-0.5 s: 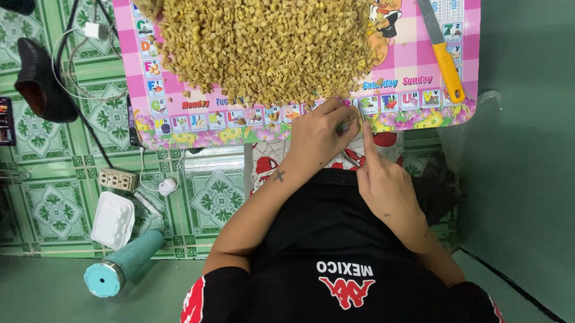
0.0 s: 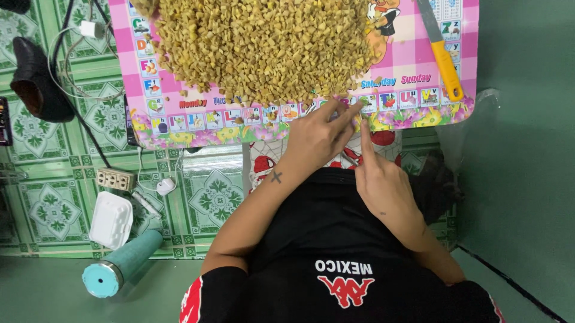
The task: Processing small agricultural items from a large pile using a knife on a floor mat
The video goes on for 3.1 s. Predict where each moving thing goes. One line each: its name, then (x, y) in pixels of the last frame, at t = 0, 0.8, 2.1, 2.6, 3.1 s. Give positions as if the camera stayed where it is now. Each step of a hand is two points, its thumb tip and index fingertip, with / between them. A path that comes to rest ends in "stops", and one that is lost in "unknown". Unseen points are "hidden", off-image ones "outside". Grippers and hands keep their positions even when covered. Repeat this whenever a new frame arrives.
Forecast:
small silver knife: (365, 136) (364, 137) (392, 142) (389, 140) (386, 144)
left hand: (348, 122)/(361, 107) (354, 122)/(356, 109) (177, 89)/(175, 73) (182, 84)/(178, 80) (177, 82)/(170, 76)
right hand: (365, 166)/(363, 121) (365, 166)/(364, 121) (386, 162)/(397, 120) (384, 162)/(393, 120) (381, 165)/(389, 123)

